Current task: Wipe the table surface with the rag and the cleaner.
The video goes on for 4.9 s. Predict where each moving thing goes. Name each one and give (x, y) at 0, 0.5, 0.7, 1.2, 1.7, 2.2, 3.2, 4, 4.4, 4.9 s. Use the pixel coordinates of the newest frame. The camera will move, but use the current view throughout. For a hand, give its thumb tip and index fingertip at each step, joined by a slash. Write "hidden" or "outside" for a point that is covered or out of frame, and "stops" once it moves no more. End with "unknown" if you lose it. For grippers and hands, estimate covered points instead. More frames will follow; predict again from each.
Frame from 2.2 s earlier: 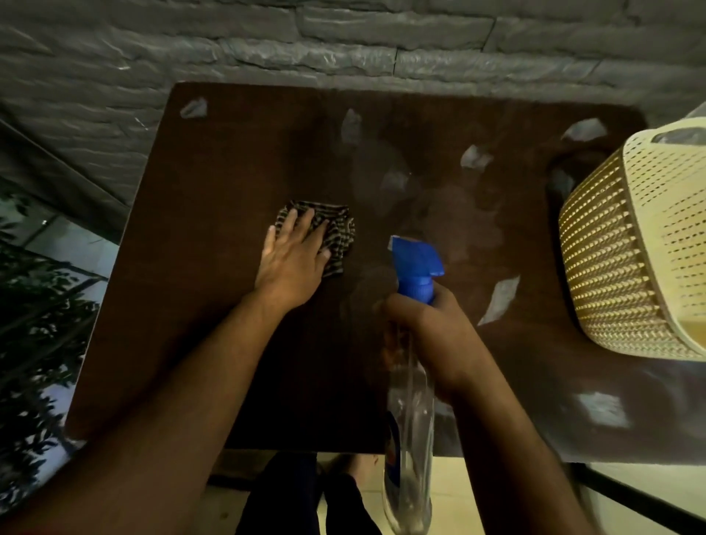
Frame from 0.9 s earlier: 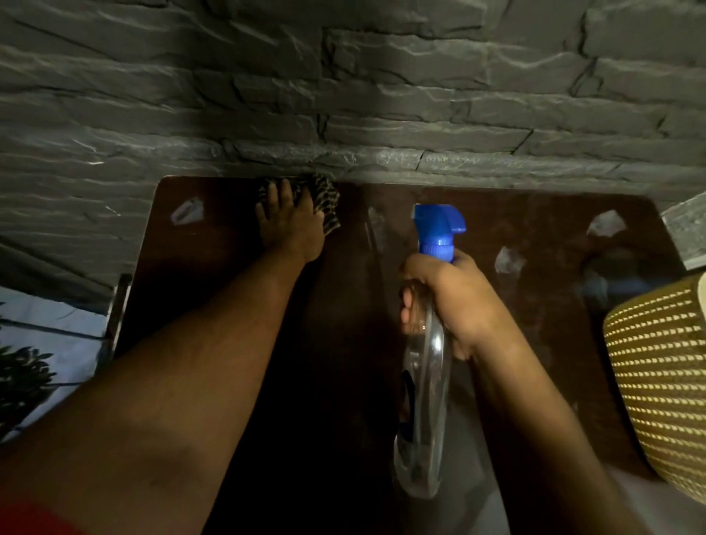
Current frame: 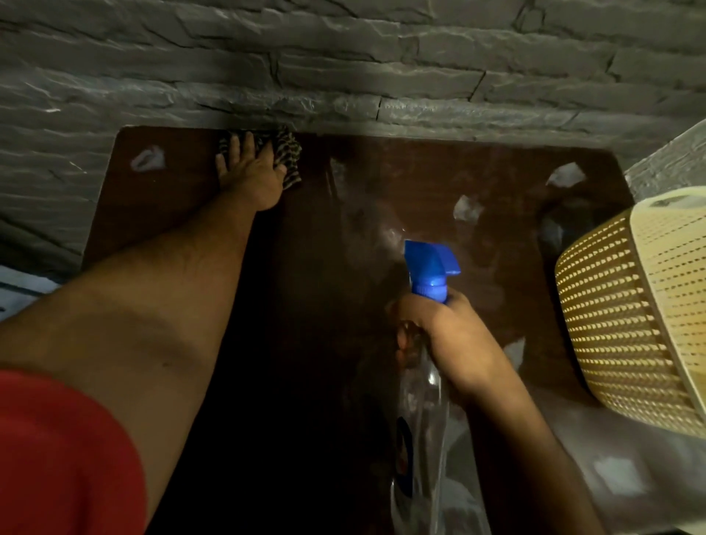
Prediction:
dark checkered rag: (274, 152) (281, 185) (282, 174) (368, 156) (383, 185) (326, 174) (321, 174) (381, 334) (391, 286) (393, 359)
clear spray bottle with blue nozzle: (421, 392) (479, 450) (459, 391) (437, 296) (453, 293) (468, 313) (494, 386) (527, 450) (551, 515) outside
left hand: (281, 166)/(266, 142) (295, 197)/(272, 175) (299, 183)/(271, 166) (380, 177)/(366, 167) (381, 202)/(376, 177) (334, 179)/(322, 157) (337, 191)/(323, 166) (366, 356)/(370, 314) (394, 330)/(388, 292) (401, 400)/(393, 357)
right hand: (394, 311)/(399, 312) (419, 377)/(424, 362) (411, 318)/(420, 308) (393, 250)/(401, 247) (409, 254)/(415, 248) (424, 280)/(428, 270) (445, 317)/(450, 310) (476, 378)/(478, 364) (493, 432)/(497, 421) (553, 526)/(556, 511)

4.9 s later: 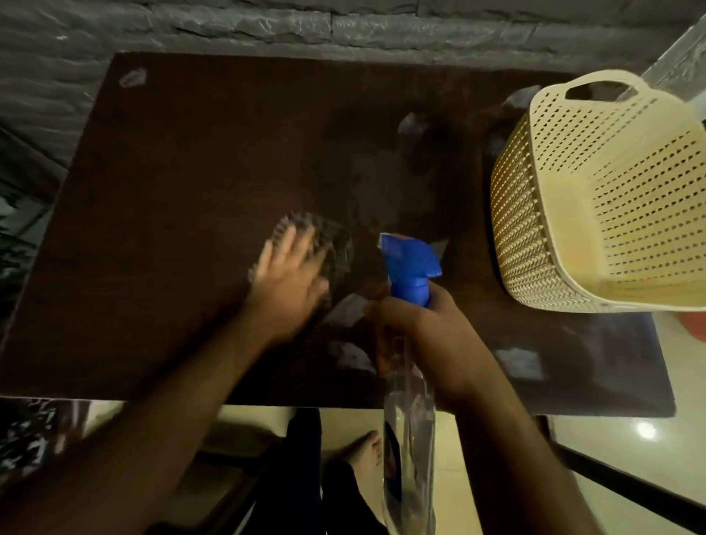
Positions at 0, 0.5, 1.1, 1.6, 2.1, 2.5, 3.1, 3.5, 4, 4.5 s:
dark checkered rag: (318, 245) (322, 230) (312, 303) (336, 302) (325, 302) (332, 263) (350, 287) (351, 242) (354, 148) (362, 75)
clear spray bottle with blue nozzle: (408, 384) (371, 404) (377, 466) outside outside outside outside (413, 479) (401, 326) (389, 189)
left hand: (320, 278)/(321, 247) (320, 274)/(321, 239) (309, 348)/(312, 308) (341, 323)/(335, 285) (337, 333)/(330, 295) (355, 290)/(347, 257) (363, 316)/(358, 280) (361, 260)/(355, 229) (365, 165)/(357, 140) (372, 88)/(366, 67)
right hand: (366, 313)/(375, 307) (333, 337)/(340, 327) (343, 387)/(353, 377) (381, 487)/(393, 467) (400, 528)/(408, 506) (397, 527)/(407, 504) (402, 497)/(409, 469) (371, 409)/(385, 397) (363, 254)/(374, 247) (361, 113)/(370, 110)

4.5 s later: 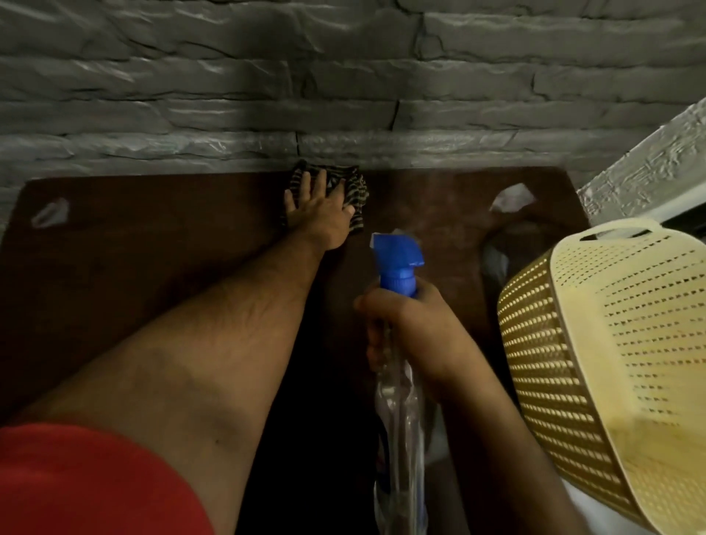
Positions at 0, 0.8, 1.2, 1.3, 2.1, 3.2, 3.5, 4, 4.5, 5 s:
dark checkered rag: (335, 190) (335, 295) outside outside outside outside stops
clear spray bottle with blue nozzle: (399, 386) (428, 409) (479, 505) outside outside outside outside stops
cream perforated plastic basket: (612, 370) (612, 370) (612, 370) (612, 370) (612, 370) (612, 370) (612, 370) (624, 375) (615, 354) (626, 326)
left hand: (349, 203)/(338, 177) (352, 302)/(340, 267) (380, 497)/(360, 439) outside/(367, 490) outside (569, 466)/(541, 411) (596, 407)/(540, 355) (615, 377)/(539, 321) (557, 386)/(532, 312) (585, 362)/(551, 263)
right hand: (355, 301)/(366, 295) (396, 354)/(411, 332) (463, 518)/(500, 487) outside outside outside outside outside outside outside

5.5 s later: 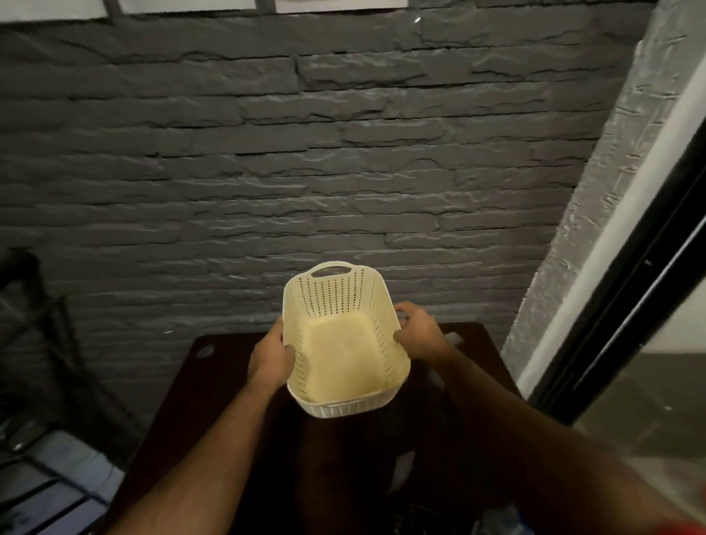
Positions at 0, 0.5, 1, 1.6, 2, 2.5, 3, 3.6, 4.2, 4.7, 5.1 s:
dark checkered rag: (414, 518) (414, 518) (414, 518) (414, 518) (414, 518) (414, 518) (414, 518) (414, 518) (414, 518) outside (381, 479)
clear spray bottle with blue nozzle: (502, 523) (502, 523) (502, 523) (502, 523) (502, 523) (502, 523) (502, 523) (502, 523) (502, 523) (503, 528) (479, 497)
cream perforated plastic basket: (344, 342) (250, 374) (216, 371) (215, 365) (216, 365) (217, 365) (205, 361) stops
left hand: (286, 344)/(292, 314) (191, 370)/(193, 357) (155, 367)/(163, 355) (153, 357)/(161, 346) (156, 356)/(162, 345) (159, 356)/(162, 344) (201, 341)/(200, 322) (371, 397)/(366, 371) outside/(429, 502) outside/(424, 521) (387, 483)/(363, 451)
right hand: (391, 337)/(393, 313) (279, 371)/(284, 351) (237, 368)/(248, 348) (237, 362)/(242, 343) (234, 361)/(240, 342) (231, 358)/(242, 337) (244, 346)/(257, 327) (420, 348)/(426, 342) (542, 529)/(508, 465) outside/(496, 465) (454, 467)/(454, 431)

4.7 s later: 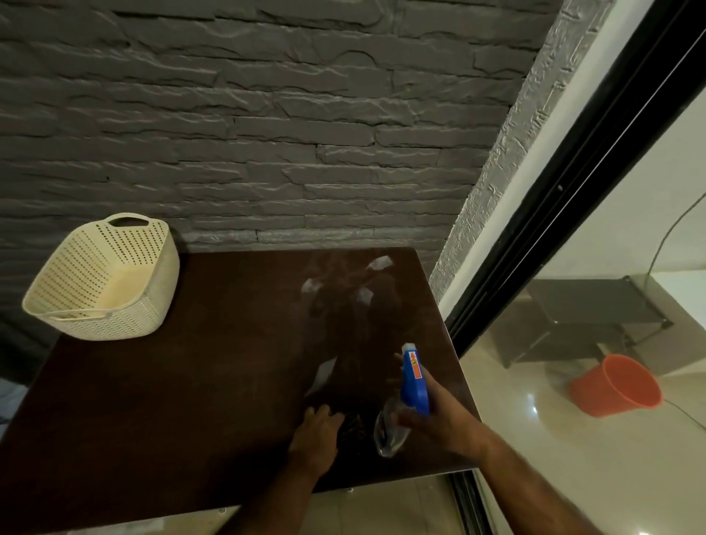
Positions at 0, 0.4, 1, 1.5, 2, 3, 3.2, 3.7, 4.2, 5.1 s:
dark checkered rag: (351, 432) (302, 382) (261, 338) (258, 338) (254, 344) (288, 273) (294, 267) (312, 272) (299, 266) (290, 290)
clear spray bottle with blue nozzle: (400, 408) (384, 386) (351, 307) (359, 340) (368, 356) (336, 281) (339, 286) (346, 291) (354, 295) (354, 303)
left hand: (334, 439)/(341, 412) (306, 383)/(286, 359) (261, 324)/(247, 312) (264, 323)/(250, 312) (267, 328)/(247, 317) (287, 257)/(280, 253) (303, 254)/(297, 256) (309, 257)/(302, 261) (296, 252)/(286, 256) (297, 276)/(288, 275)
right hand: (397, 415)/(399, 359) (362, 363)/(366, 334) (327, 264)/(332, 257) (323, 298)/(326, 291) (326, 315)/(326, 313) (310, 251)/(313, 250) (313, 257)/(315, 255) (324, 261)/(326, 259) (334, 264)/(336, 263) (333, 271)/(334, 268)

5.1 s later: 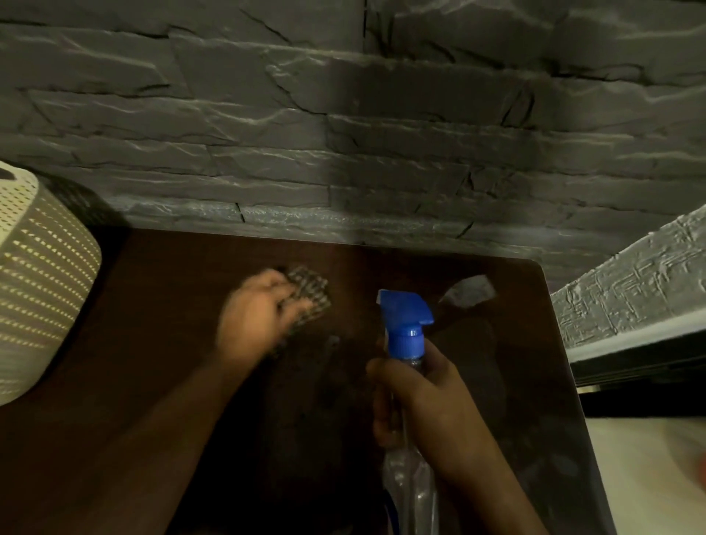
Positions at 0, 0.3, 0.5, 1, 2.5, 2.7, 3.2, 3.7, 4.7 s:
dark checkered rag: (304, 293) (340, 310) (271, 270) (289, 262) (334, 314) (299, 399) (277, 385) (296, 439) (259, 350)
clear spray bottle with blue nozzle: (408, 441) (388, 440) (380, 448) (363, 514) outside outside outside outside outside
left hand: (304, 302)/(290, 294) (323, 328)/(312, 320) (272, 268)/(257, 270) (289, 268)/(272, 267) (334, 356)/(322, 346) (288, 392)/(276, 382) (270, 402)/(259, 391) (282, 441)/(273, 428) (257, 358)/(243, 348)
right hand: (367, 366)/(371, 351) (352, 357)/(359, 344) (343, 358)/(352, 343) (338, 393)/(351, 372) (332, 501)/(342, 481) (335, 520)/(347, 493) (331, 512)/(343, 492) outside/(343, 515) outside

